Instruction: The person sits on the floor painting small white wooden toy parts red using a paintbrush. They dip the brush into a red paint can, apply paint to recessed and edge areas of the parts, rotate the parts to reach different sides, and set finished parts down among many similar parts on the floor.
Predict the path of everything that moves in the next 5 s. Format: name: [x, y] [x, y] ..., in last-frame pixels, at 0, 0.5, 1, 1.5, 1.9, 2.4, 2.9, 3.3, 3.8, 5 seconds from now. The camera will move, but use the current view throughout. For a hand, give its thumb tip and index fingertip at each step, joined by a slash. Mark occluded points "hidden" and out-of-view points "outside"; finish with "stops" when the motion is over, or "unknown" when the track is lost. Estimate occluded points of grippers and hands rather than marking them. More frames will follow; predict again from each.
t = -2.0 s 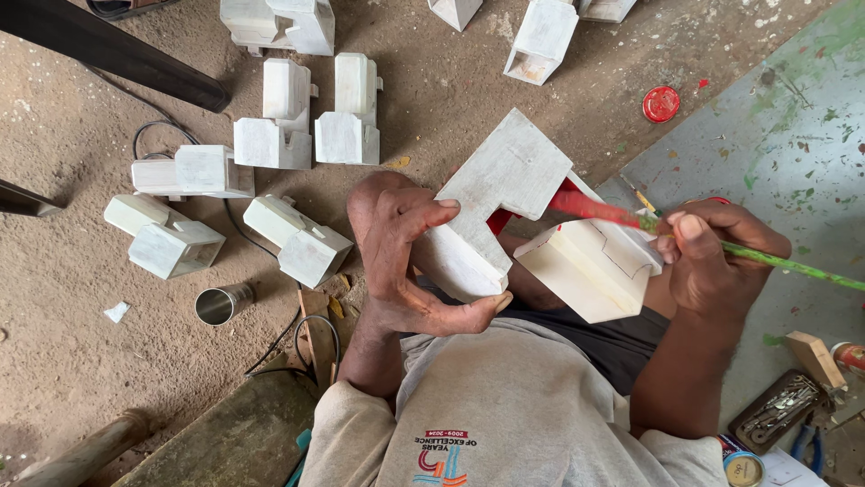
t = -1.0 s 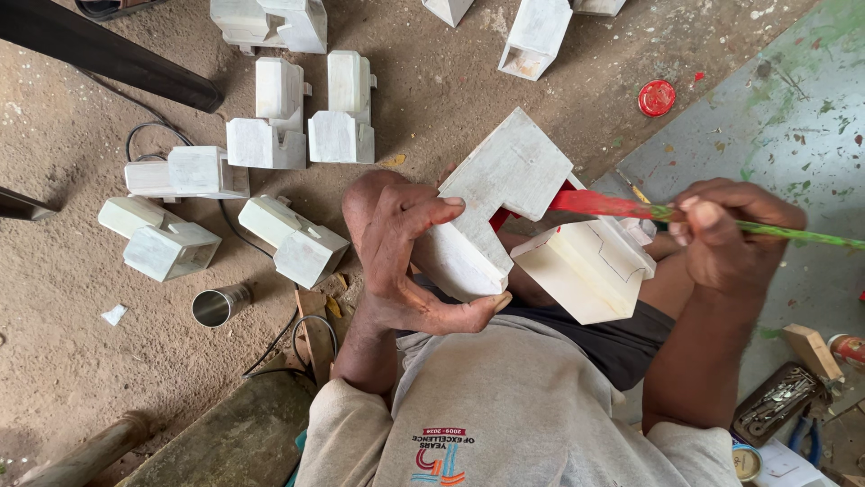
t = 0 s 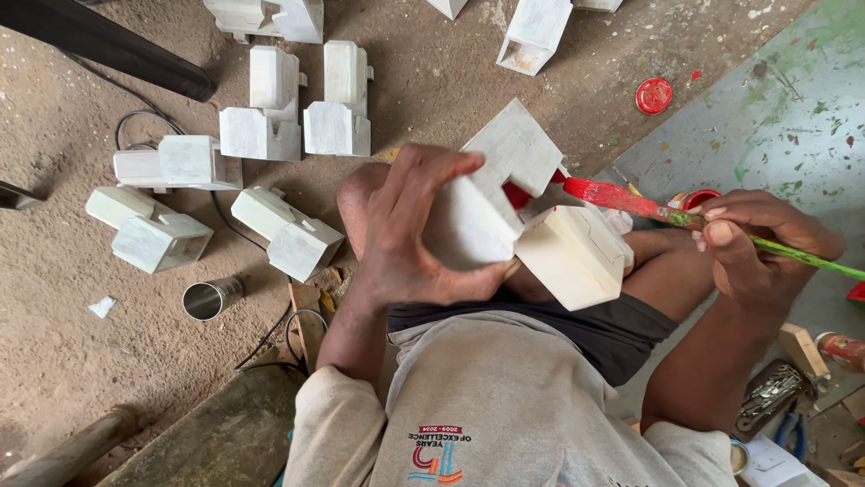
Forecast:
white wooden toy truck with red-painted interior: [524, 210] [533, 202] [510, 171] [505, 170] [506, 165] [527, 161] [553, 150] stops
green-handled paintbrush with red tip: [714, 229] [725, 251] [714, 267] [700, 262] [699, 261] [718, 270] [757, 278] [773, 279] [762, 252] [809, 292]
left hand: [503, 257]/[473, 159] [526, 211]/[504, 102] [516, 151]/[487, 68] [528, 154]/[503, 85] [536, 140]/[497, 71] [576, 133]/[554, 57] [594, 139]/[596, 60] [579, 135]/[589, 78] stops
right hand: [717, 224]/[721, 215] [735, 252]/[732, 239] [731, 273]/[718, 268] [715, 262]/[699, 260] [716, 258]/[700, 253] [742, 265]/[724, 255] [771, 266]/[759, 259] [772, 250]/[765, 251] [758, 217]/[749, 219] [816, 272]/[809, 275]

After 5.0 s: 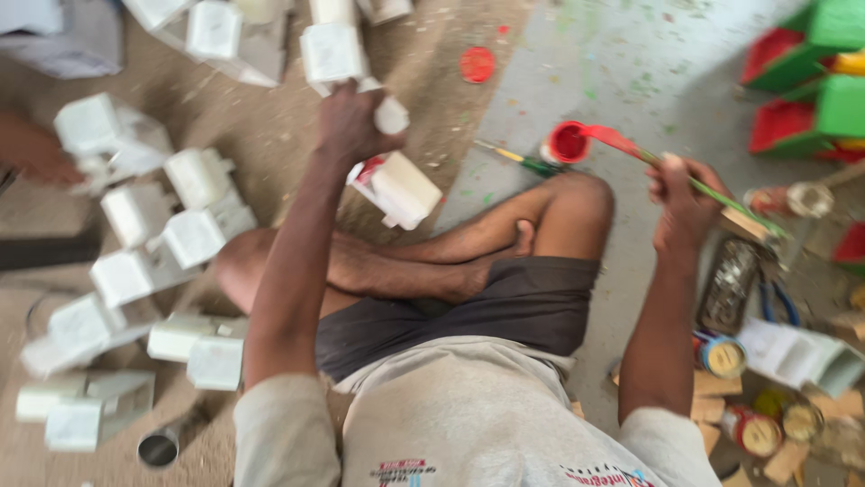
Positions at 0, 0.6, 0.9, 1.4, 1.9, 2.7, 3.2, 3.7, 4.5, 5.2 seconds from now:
white wooden toy truck with red-painted interior: [388, 165] [394, 196] [387, 222] [385, 238] [391, 235] [396, 230] [395, 230] [396, 231] [397, 224] [401, 225]
green-handled paintbrush with red tip: [679, 176] [593, 233] [571, 237] [583, 217] [581, 193] [561, 201] [558, 209] [561, 205] [576, 210] [581, 204]
left hand: [407, 136]/[388, 87] [435, 157]/[408, 98] [450, 169]/[417, 127] [468, 195]/[422, 137] [482, 182]/[433, 137] [474, 179]/[440, 130] [488, 174]/[434, 131] [467, 180]/[427, 133] [481, 183]/[428, 130] [481, 178]/[440, 130]
right hand: [673, 155]/[672, 160] [580, 232]/[582, 220] [543, 229]/[546, 218] [540, 203]/[544, 195] [527, 185]/[533, 178] [507, 191]/[512, 177] [508, 195]/[515, 186] [505, 190]/[512, 177] [524, 194]/[534, 186] [529, 191]/[538, 184]

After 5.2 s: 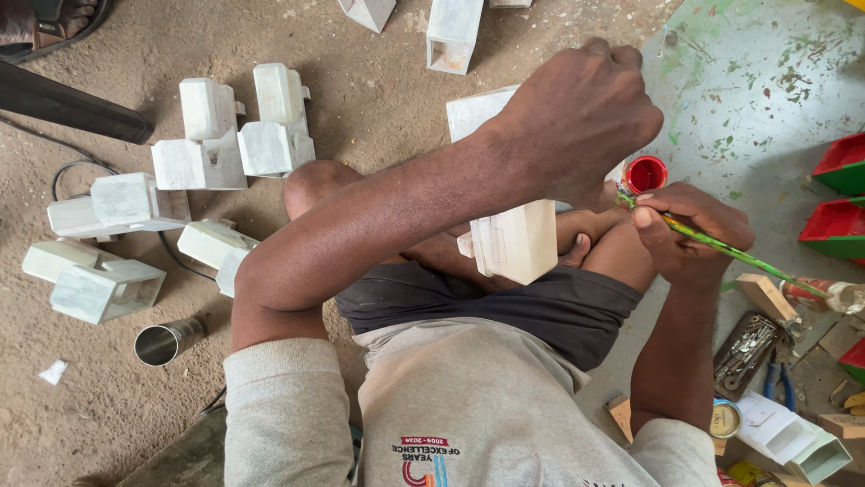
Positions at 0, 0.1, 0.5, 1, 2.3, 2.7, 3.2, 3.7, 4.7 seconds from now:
green-handled paintbrush with red tip: [689, 233] [689, 233] [684, 242] [683, 251] [634, 265] [632, 265] [632, 275] [626, 273] [635, 268]
left hand: [610, 178]/[593, 121] [616, 172]/[597, 123] [612, 164]/[604, 125] [619, 174]/[599, 134] [607, 164]/[601, 124] [609, 162]/[600, 130] [601, 160]/[594, 114] [592, 154]/[595, 125] [594, 155]/[600, 121]
right hand: [641, 207]/[650, 203] [636, 203]/[645, 200] [629, 206]/[641, 202] [625, 211]/[637, 204] [590, 217]/[604, 210] [590, 217]/[601, 211] [589, 225]/[600, 218] [588, 224]/[595, 216] [590, 218]/[599, 209]

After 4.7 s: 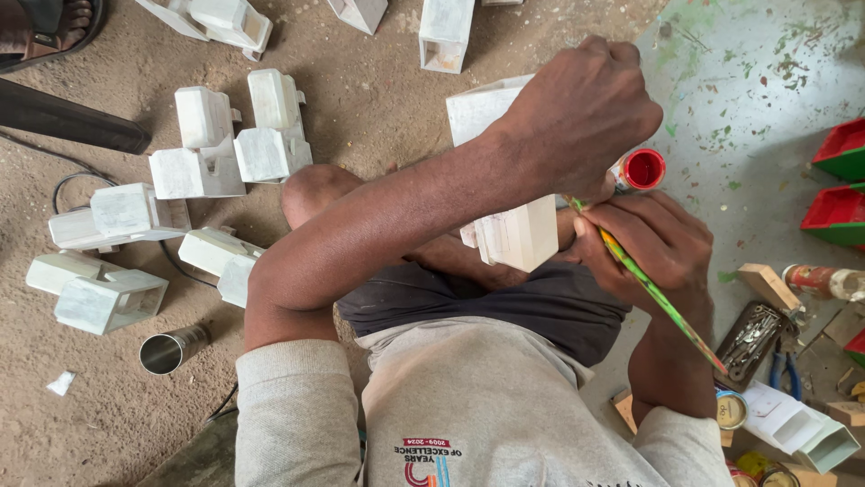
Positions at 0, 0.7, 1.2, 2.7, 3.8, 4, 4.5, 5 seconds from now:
white wooden toy truck with red-painted interior: [514, 191] [511, 186] [510, 185] [514, 177] [512, 179] [507, 173] [509, 146] [468, 128]
green-handled paintbrush with red tip: [630, 265] [628, 267] [626, 261] [618, 261] [631, 275] [637, 287] [708, 338] [667, 359]
left hand: [587, 152]/[591, 117] [604, 145]/[599, 115] [601, 138]/[602, 116] [588, 147]/[586, 87] [581, 148]/[576, 92] [565, 142]/[562, 81] [525, 107]/outside [417, 105]/[375, 14]
right hand: [584, 216]/[592, 207] [585, 215]/[592, 207] [580, 209]/[587, 200] [576, 212]/[588, 206] [585, 219]/[592, 215] [588, 236]/[600, 229] [712, 342]/[726, 325] [693, 381]/[681, 354]

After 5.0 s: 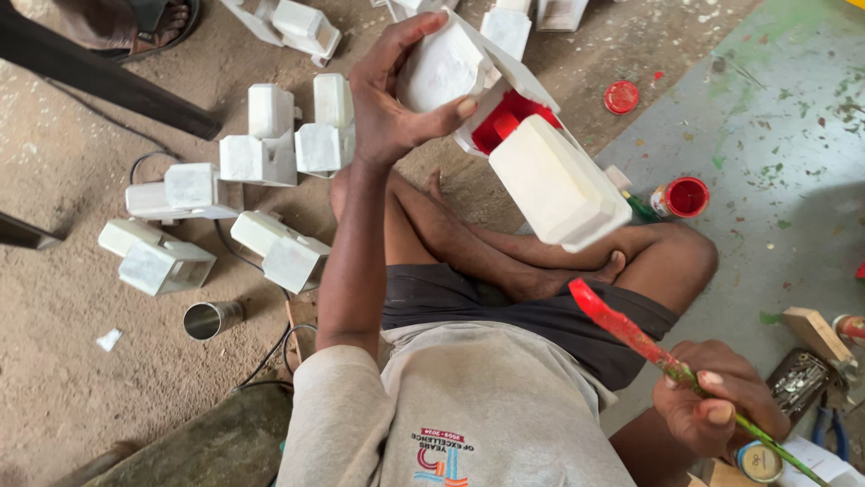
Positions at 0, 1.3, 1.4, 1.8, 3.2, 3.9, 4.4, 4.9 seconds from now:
white wooden toy truck with red-painted interior: [514, 133] [476, 229] [477, 227] [473, 225] [476, 229] [473, 236] stops
green-handled paintbrush with red tip: [696, 383] [627, 308] [626, 303] [618, 294] [598, 282] [596, 279] [597, 274] [597, 287]
left hand: [468, 107]/[440, 22] [478, 287]/[411, 163] [480, 288]/[409, 164] [476, 285]/[401, 163] [461, 312]/[374, 177] [455, 322]/[377, 183] [464, 304]/[381, 170] [465, 306]/[382, 174]
right hand: [722, 408]/[712, 380] [620, 316]/[634, 303] [619, 307]/[636, 298] [591, 286]/[615, 278] [567, 286]/[575, 262] [562, 286]/[568, 263] [568, 278]/[575, 259] [577, 290]/[584, 272]

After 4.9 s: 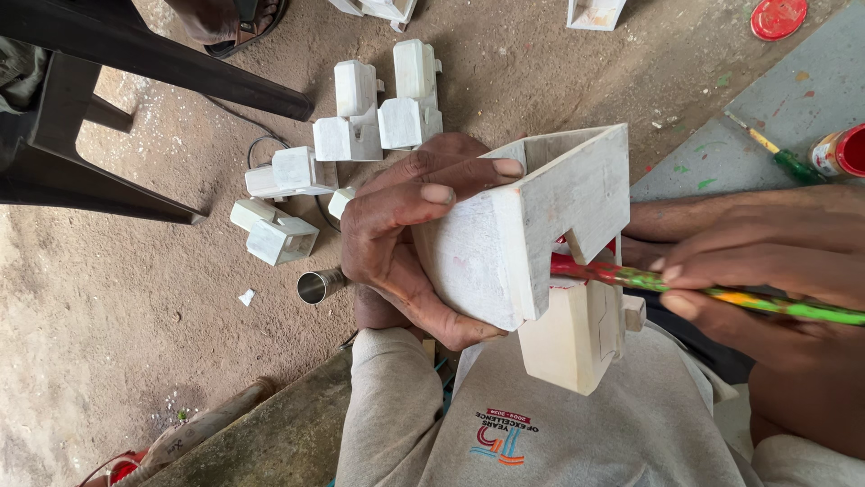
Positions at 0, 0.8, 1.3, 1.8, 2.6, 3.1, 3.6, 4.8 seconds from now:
white wooden toy truck with red-painted interior: [541, 250] [538, 241] [536, 239] [536, 240] [536, 231] [533, 228] [532, 227] [538, 235]
left hand: [535, 316]/[441, 191] [534, 309]/[440, 179] [520, 313]/[435, 181] [520, 314]/[434, 180] [538, 284]/[434, 178] [545, 284]/[436, 160] stops
right hand: [675, 294]/[686, 275] [643, 285]/[660, 261] [644, 285]/[658, 262] [649, 275]/[652, 257] [649, 297]/[669, 275] [670, 277]/[691, 277] [666, 272]/[686, 272] [643, 256]/[649, 239]

